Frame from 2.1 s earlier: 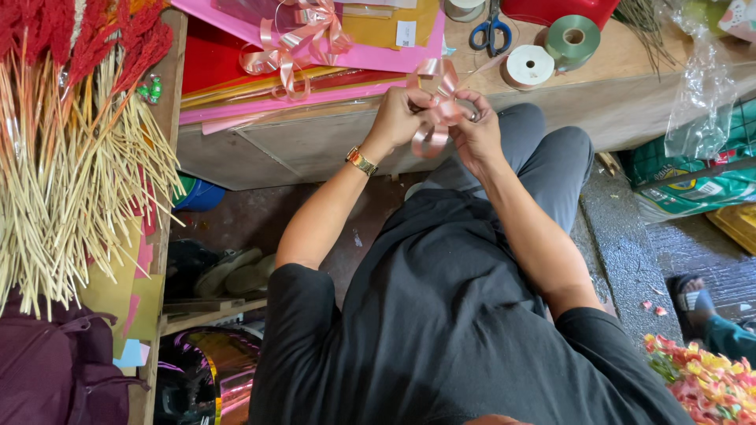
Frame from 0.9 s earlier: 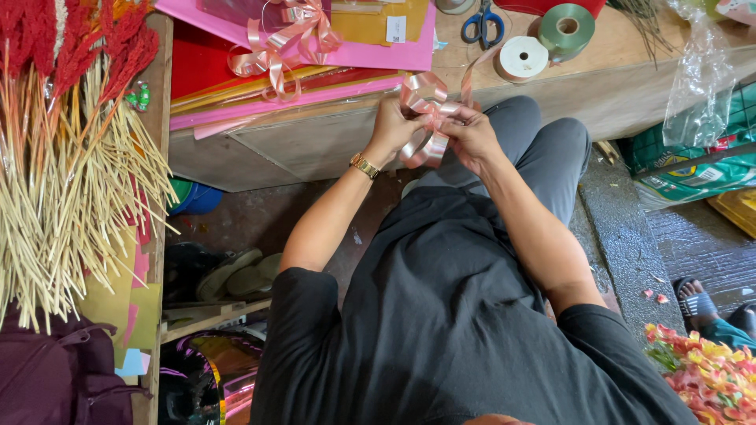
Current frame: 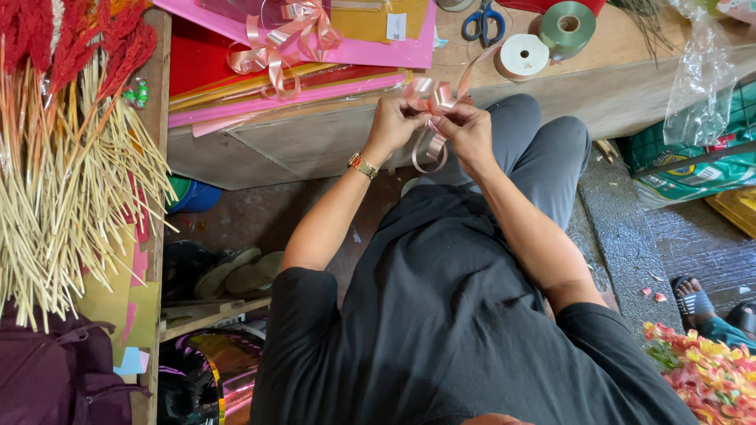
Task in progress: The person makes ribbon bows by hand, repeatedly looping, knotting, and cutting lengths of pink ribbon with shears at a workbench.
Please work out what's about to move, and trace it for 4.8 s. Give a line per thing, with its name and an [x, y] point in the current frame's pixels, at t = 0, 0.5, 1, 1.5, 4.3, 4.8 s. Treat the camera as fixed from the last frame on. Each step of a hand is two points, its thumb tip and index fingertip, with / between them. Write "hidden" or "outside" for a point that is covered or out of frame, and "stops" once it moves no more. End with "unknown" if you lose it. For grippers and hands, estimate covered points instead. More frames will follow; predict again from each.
pink ribbon bow: [430, 112] [429, 116] [433, 118] [372, 126] hidden [210, 159]
white spool of pink ribbon: [522, 57] [522, 57] [522, 57] [544, 61] [555, 19] [577, 11]
left hand: [432, 112]/[429, 106] [427, 122]/[426, 113] [422, 123]/[420, 125] [355, 121]/[364, 119] unknown
right hand: [425, 116]/[430, 109] [423, 125]/[427, 112] [493, 95]/[484, 93] [522, 70]/[544, 55] [560, 21]/[569, 23] [474, 49]/[469, 42]

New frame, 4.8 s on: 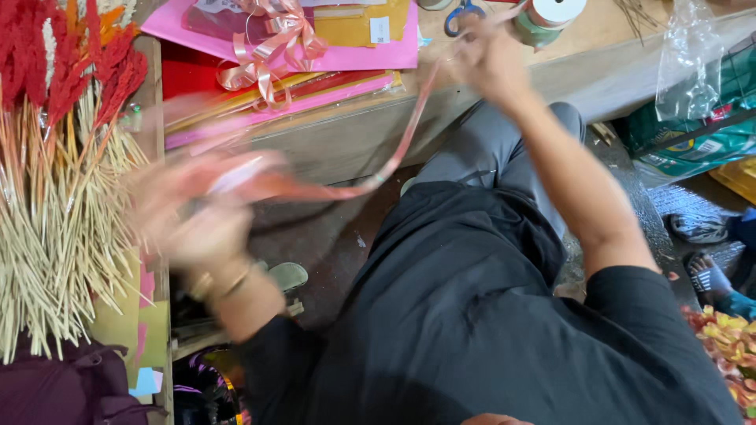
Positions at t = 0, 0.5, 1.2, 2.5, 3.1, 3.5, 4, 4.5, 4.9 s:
pink ribbon bow: [207, 183] [353, 39] [338, 38] [421, 74] [419, 81] [418, 79] [419, 93] [425, 91] [419, 46]
left hand: [164, 242]/[173, 196] [346, 61]/[347, 62] [330, 60]/[329, 62] [407, 95]/[404, 97] [417, 94]/[403, 111] [409, 93]/[407, 83] [424, 95]/[426, 88] [426, 99]/[422, 91] [422, 47]/[405, 78]
right hand: [459, 50]/[454, 44] [414, 107]/[398, 83] [413, 147]/[412, 141] [416, 99]/[417, 98] [418, 95]/[420, 89] [422, 96]/[418, 91] [426, 89]/[424, 92] [431, 94]/[433, 85] [438, 85]/[434, 69]

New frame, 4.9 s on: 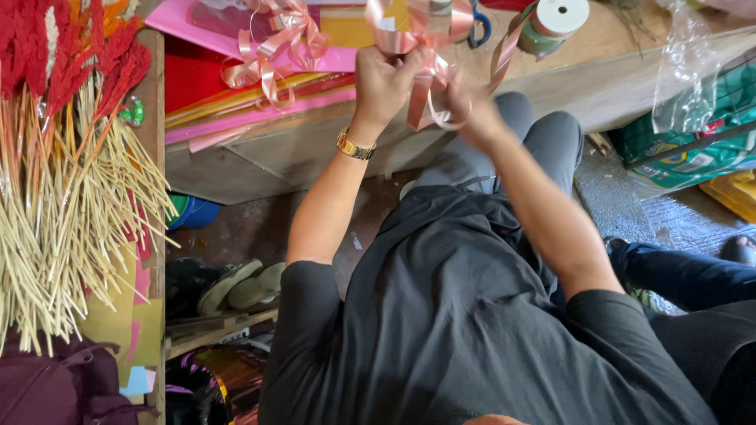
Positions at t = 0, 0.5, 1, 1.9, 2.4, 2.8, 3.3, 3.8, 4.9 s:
pink ribbon bow: [423, 50] [355, 38] [431, 82] [435, 105] [428, 90] [433, 87] [433, 91] [434, 99] [379, 51]
left hand: [426, 50]/[409, 81] [362, 43]/[364, 56] [437, 88]/[423, 102] [441, 121]/[440, 100] [426, 98]/[413, 103] [436, 99]/[428, 95] [439, 104]/[425, 108] [437, 115]/[433, 106] [391, 62]/[386, 62]
right hand: [440, 88]/[437, 73] [464, 119]/[456, 119] [440, 92]/[447, 86] [444, 120]/[457, 93] [446, 104]/[446, 98] [441, 96]/[445, 91] [435, 103]/[442, 99] [436, 107]/[441, 101] [477, 96]/[478, 76]

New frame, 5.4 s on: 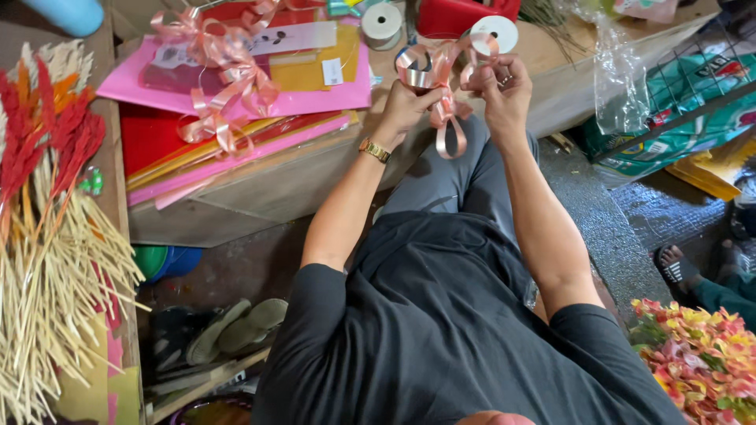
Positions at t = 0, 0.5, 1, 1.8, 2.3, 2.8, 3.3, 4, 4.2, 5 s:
pink ribbon bow: [443, 85] [465, 77] [467, 70] [459, 82] [455, 89] [420, 72] [359, 57] [210, 72] [191, 71] [242, 56]
white spool of pink ribbon: [494, 37] [494, 37] [494, 37] [494, 37] [494, 37] [491, 37] [470, 40] [502, 37] [487, 37] [507, 41]
left hand: [447, 90]/[442, 84] [472, 82]/[469, 72] [473, 75]/[464, 76] [464, 88]/[449, 90] [462, 96]/[444, 97] [426, 75]/[422, 94] [360, 53]/[360, 46] [218, 70]/[210, 57] [194, 86]/[172, 63] [197, 41]/[198, 44]
right hand: [487, 64]/[492, 62] [502, 52]/[500, 54] [478, 76]/[482, 73] [468, 85]/[473, 82] [465, 95]/[465, 87] [494, 50]/[494, 35] [471, 53]/[473, 38] [483, 45]/[514, 29] [492, 46]/[503, 32] [429, 106]/[428, 101]

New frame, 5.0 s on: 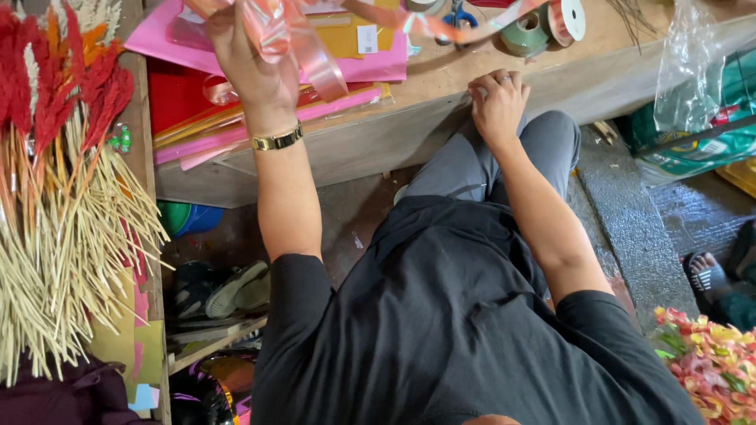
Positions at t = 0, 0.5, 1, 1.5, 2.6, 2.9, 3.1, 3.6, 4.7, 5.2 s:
pink ribbon bow: [281, 26] [317, 25] [272, 33] [251, 35] [239, 31] [280, 29] [321, 31] [464, 111] [470, 117] [476, 117]
left hand: [236, 8]/[237, 11] [292, 9]/[298, 13] [243, 3]/[249, 11] [230, 15]/[215, 5] [241, 38]/[242, 33] [283, 60]/[268, 2] [286, 15]/[293, 22] [470, 117]/[470, 107] [487, 128]/[476, 116] [489, 120]/[465, 128]
right hand: [471, 88]/[470, 83] [490, 105]/[489, 104] [472, 95]/[472, 87] [474, 111]/[476, 110] [381, 53]/[383, 54] [413, 107]/[406, 100] [482, 133]/[472, 127] [507, 127]/[512, 118] [489, 128]/[498, 118] [488, 117]/[489, 114]

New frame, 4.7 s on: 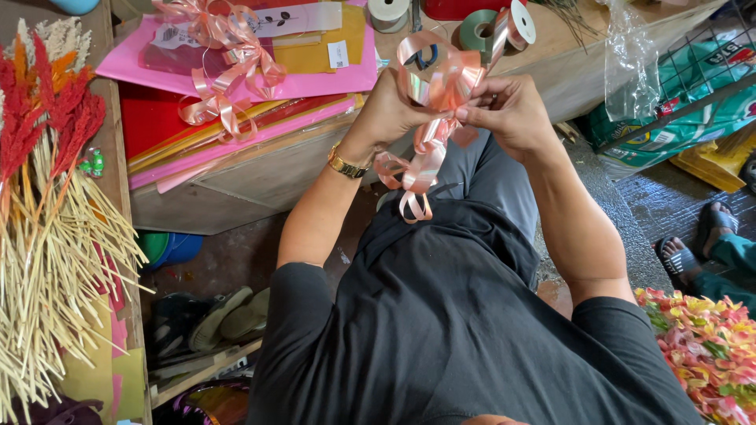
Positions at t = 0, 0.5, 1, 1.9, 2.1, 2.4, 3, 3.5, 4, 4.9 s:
pink ribbon bow: [439, 106] [445, 108] [449, 101] [464, 93] [465, 98] [450, 106] [443, 98] [440, 83] [432, 118] [440, 128]
left hand: [456, 114]/[444, 104] [457, 108]/[435, 117] [464, 102]/[433, 107] [449, 86]/[452, 84] [443, 86]/[447, 84] [443, 102]/[443, 102] [442, 104]/[443, 101] [466, 131]/[477, 120] [443, 108]/[450, 90] [446, 99]/[450, 98]
right hand: [458, 116]/[466, 106] [456, 108]/[457, 105] [455, 109]/[454, 99] [467, 94]/[480, 109] [461, 96]/[470, 78] [451, 104]/[458, 97] [450, 99]/[457, 94] [456, 102]/[462, 80] [450, 107]/[469, 79] [453, 98]/[457, 93]

